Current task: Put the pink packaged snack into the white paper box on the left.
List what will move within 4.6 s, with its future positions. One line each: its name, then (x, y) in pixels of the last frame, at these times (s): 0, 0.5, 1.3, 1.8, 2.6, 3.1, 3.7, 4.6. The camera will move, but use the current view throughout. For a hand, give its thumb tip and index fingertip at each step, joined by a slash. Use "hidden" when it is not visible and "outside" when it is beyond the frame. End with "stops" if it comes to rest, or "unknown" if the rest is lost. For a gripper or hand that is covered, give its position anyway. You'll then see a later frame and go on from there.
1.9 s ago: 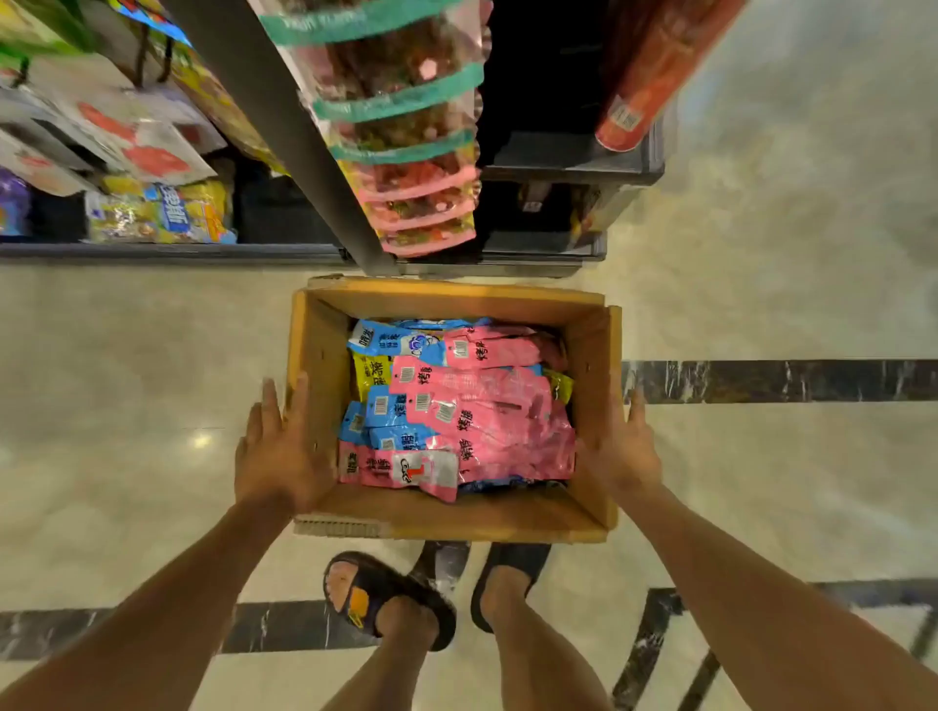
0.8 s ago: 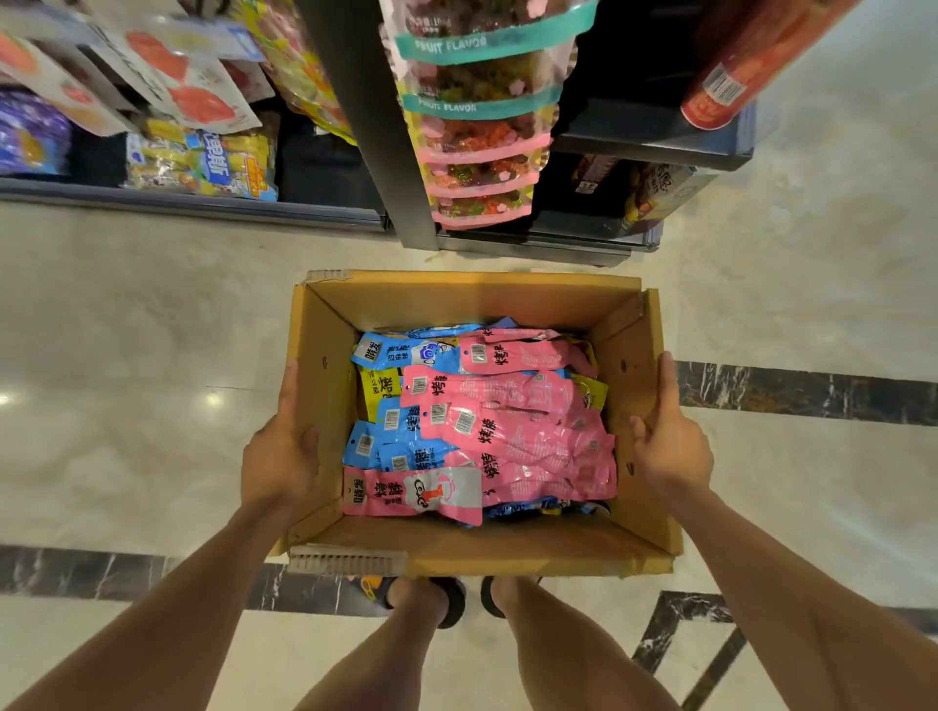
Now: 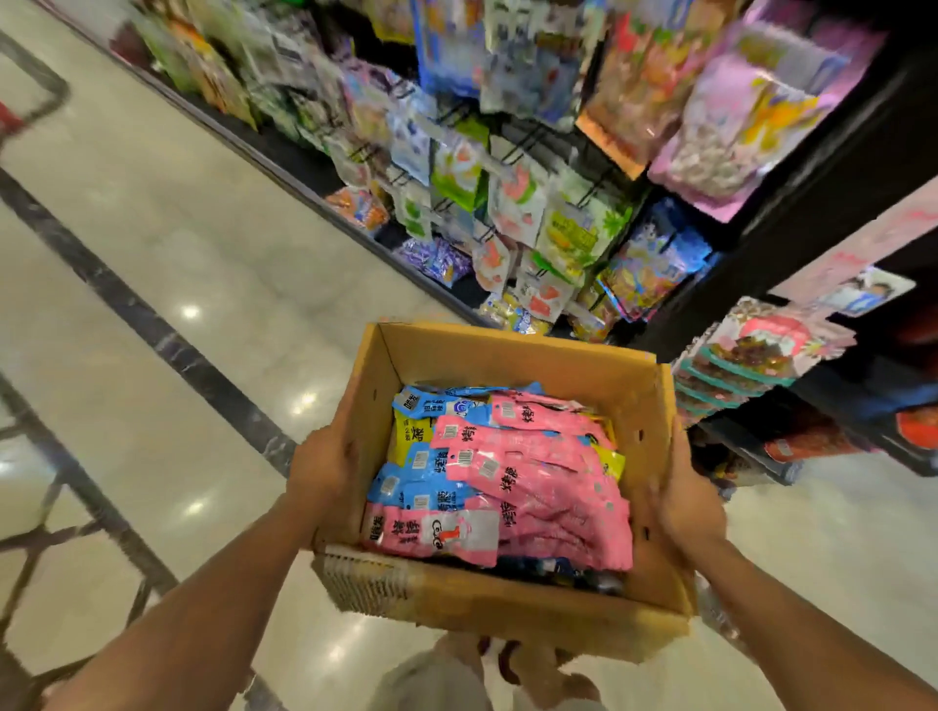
open cardboard carton of snacks: (506, 488) (384, 379) (188, 222) (70, 121) outside outside outside outside
left hand: (347, 443)/(343, 384) (211, 398)/(171, 336) (36, 311)/outside outside outside outside outside outside
right hand: (638, 473)/(682, 412) (518, 314)/(520, 241) (275, 129)/(228, 63) (159, 45)/outside outside outside outside outside

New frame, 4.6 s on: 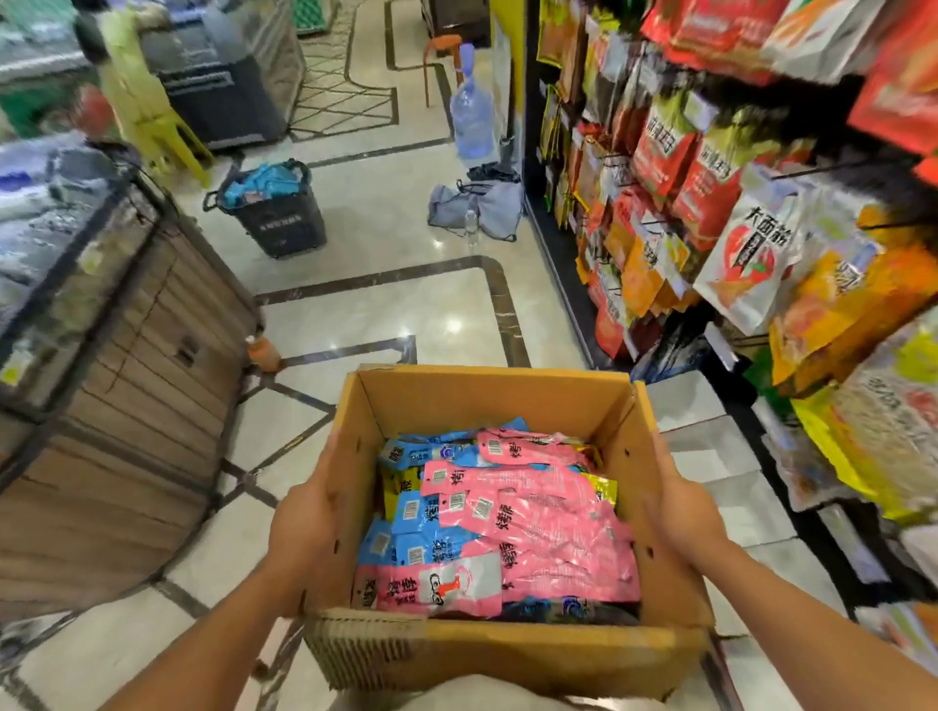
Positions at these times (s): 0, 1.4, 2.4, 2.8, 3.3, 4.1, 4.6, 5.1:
open cardboard carton of snacks: (501, 528) (581, 474) (572, 518) (584, 521) (585, 524) (562, 532) (560, 536) (576, 535)
left hand: (338, 487)/(340, 423) (544, 334)/(581, 304) (566, 408)/(594, 395) (568, 423)/(592, 402) (557, 422)/(584, 405) (542, 422)/(574, 410) (549, 431)/(580, 420) (563, 429)/(592, 418)
right hand: (656, 495)/(668, 423) (676, 551)/(741, 540) (637, 558)/(680, 574) (626, 582)/(672, 582) (624, 586)/(664, 586) (598, 591)/(641, 583) (600, 598)/(646, 595) (620, 601)/(662, 599)

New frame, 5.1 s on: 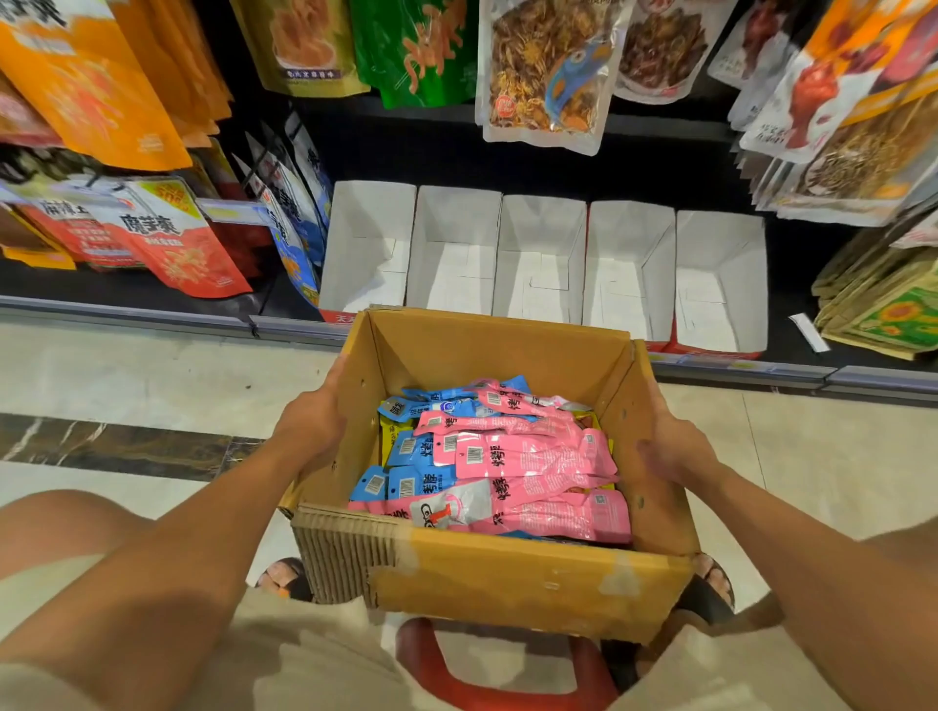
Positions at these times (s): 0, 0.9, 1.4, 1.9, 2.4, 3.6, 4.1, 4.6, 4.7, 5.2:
open cardboard carton of snacks: (495, 469) (496, 449) (492, 457) (493, 445) stops
pink snack packet: (425, 510) (425, 510) (425, 510) (425, 510) (452, 491) (496, 333) (508, 385) (433, 385) (416, 384) (351, 366)
pink snack packet: (528, 405) (528, 405) (528, 405) (528, 405) (528, 405) (528, 405) (528, 405) (529, 392) (529, 391) (531, 379)
left hand: (333, 413)/(339, 349) (346, 416)/(339, 350) (373, 366)/(387, 332) (429, 431)/(441, 399) (468, 482)/(485, 476) (448, 284)/(459, 281) (449, 357)/(461, 321) (457, 390)/(454, 391) (431, 374)/(428, 378) (357, 359)/(361, 359)
right hand: (638, 438)/(651, 375) (625, 429)/(644, 381) (625, 374)/(613, 360) (564, 401)/(554, 379) (556, 414)/(550, 402) (514, 379)/(506, 369) (535, 406)/(510, 378) (503, 362)/(495, 332) (504, 366)/(498, 341) (479, 413)/(480, 391)

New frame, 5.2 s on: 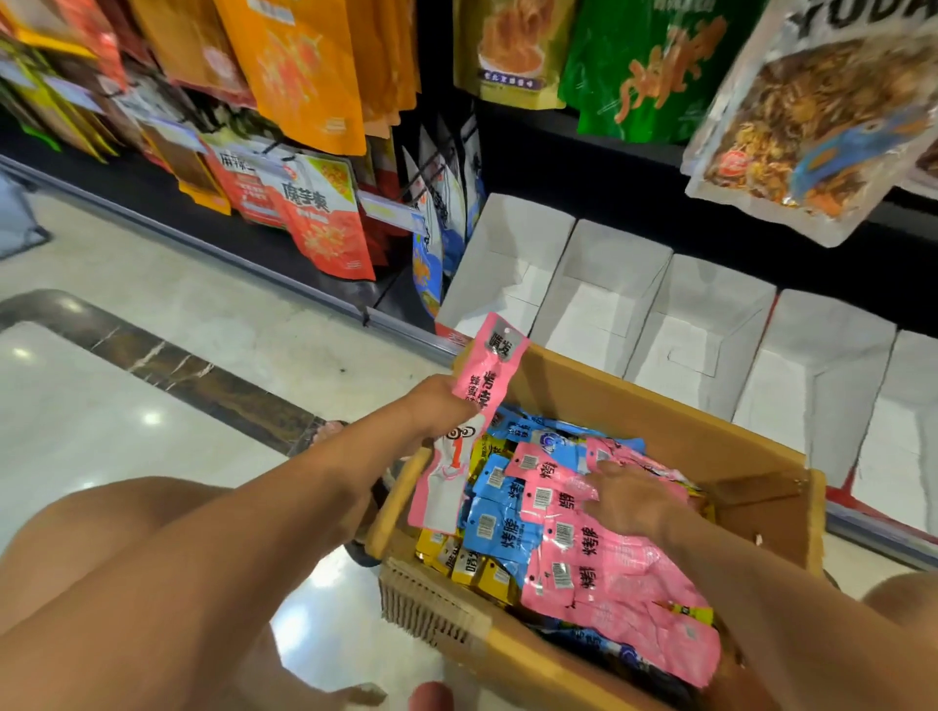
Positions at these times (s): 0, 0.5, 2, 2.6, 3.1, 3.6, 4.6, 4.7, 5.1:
pink snack packet: (466, 422) (510, 411) (600, 372) (466, 250) (398, 188) (381, 186) (400, 198) (405, 201) (460, 216)
pink snack packet: (638, 465) (678, 475) (622, 365) (537, 261) (517, 278) (490, 309) (485, 306) (480, 304) (487, 288)
left hand: (472, 410)/(475, 411) (517, 398)/(528, 400) (636, 357)/(642, 337) (483, 222)/(489, 207) (395, 178)/(403, 164) (379, 175)/(386, 165) (399, 187)/(403, 176) (407, 189)/(411, 178) (460, 211)/(462, 192)
right hand: (578, 501)/(583, 470) (657, 472)/(647, 460) (659, 365)/(657, 351) (539, 253)/(551, 231) (504, 270)/(518, 271) (469, 309)/(477, 307) (478, 319)/(483, 315) (495, 307)/(496, 297) (613, 351)/(620, 343)

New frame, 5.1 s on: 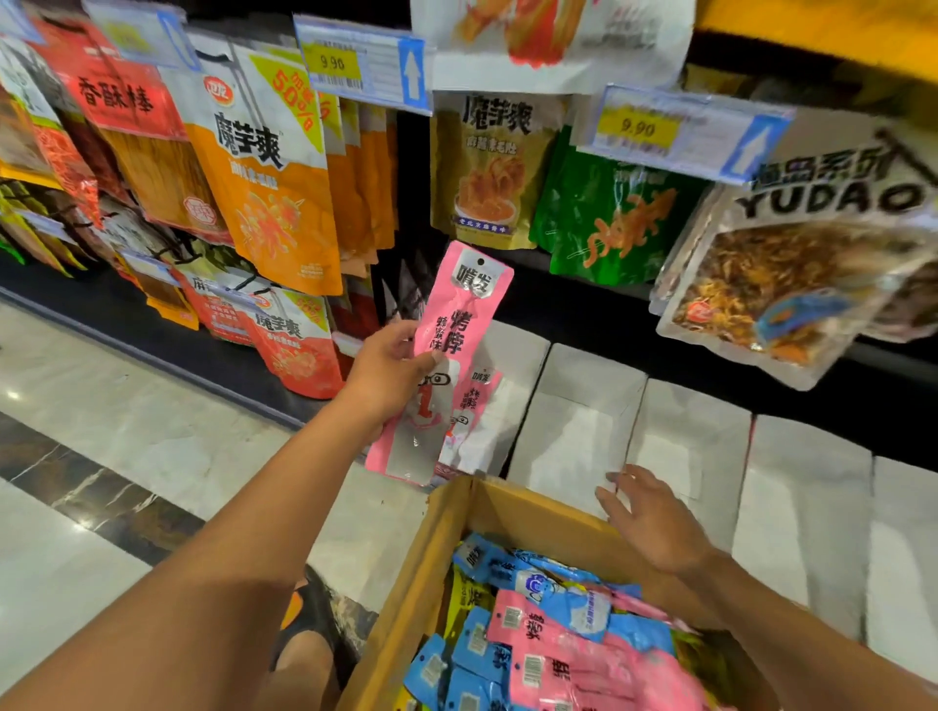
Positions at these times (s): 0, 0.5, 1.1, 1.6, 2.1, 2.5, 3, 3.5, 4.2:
pink snack packet: (438, 367) (517, 372) (496, 415) (501, 425) (504, 426) (502, 427) (511, 441) stops
left hand: (438, 360)/(440, 342) (502, 372)/(501, 357) (483, 447)/(488, 423) (486, 477)/(491, 424) (489, 457)/(491, 426) (453, 458)/(489, 433) (498, 453)/(494, 432) (507, 707)/(510, 639) outside
right hand: (603, 496)/(608, 479) (620, 547)/(633, 510) (613, 547)/(633, 515) (611, 542)/(633, 509) (613, 544)/(638, 511) (614, 539)/(637, 509) (619, 549)/(647, 519) outside/(635, 668) outside

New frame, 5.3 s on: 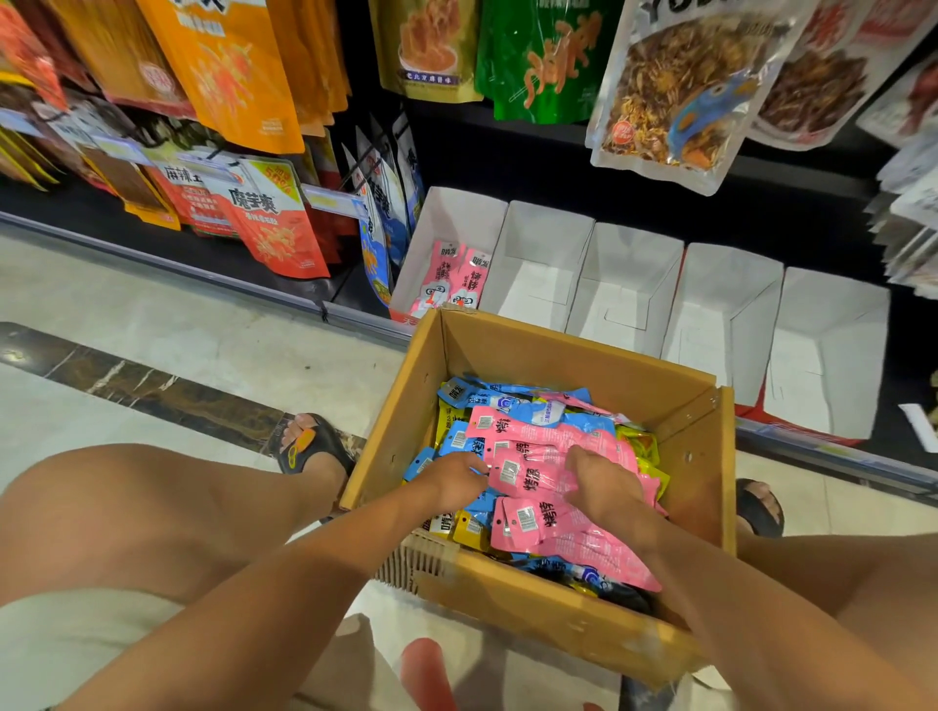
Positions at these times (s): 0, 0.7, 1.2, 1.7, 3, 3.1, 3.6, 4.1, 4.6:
pink snack packet: (564, 481) (564, 365) (505, 359) (468, 349) (507, 327) (515, 324) (499, 325) (430, 250) (308, 203)
pink snack packet: (579, 405) (579, 405) (579, 405) (575, 409) (585, 363) (574, 357) (546, 338) (525, 290) (460, 259)
left hand: (482, 477)/(484, 473) (527, 374)/(514, 371) (508, 352)/(512, 340) (469, 346)/(472, 335) (524, 306)/(513, 296) (540, 294)/(532, 296) (534, 308)/(532, 293) (444, 222)/(439, 213) (318, 197)/(329, 181)
right hand: (573, 495)/(575, 469) (576, 378)/(576, 377) (588, 350)/(579, 355) (565, 426)/(557, 411) (625, 288)/(628, 279) (619, 283)/(622, 273) (568, 308)/(573, 303) (531, 276)/(530, 289) (457, 252)/(461, 254)

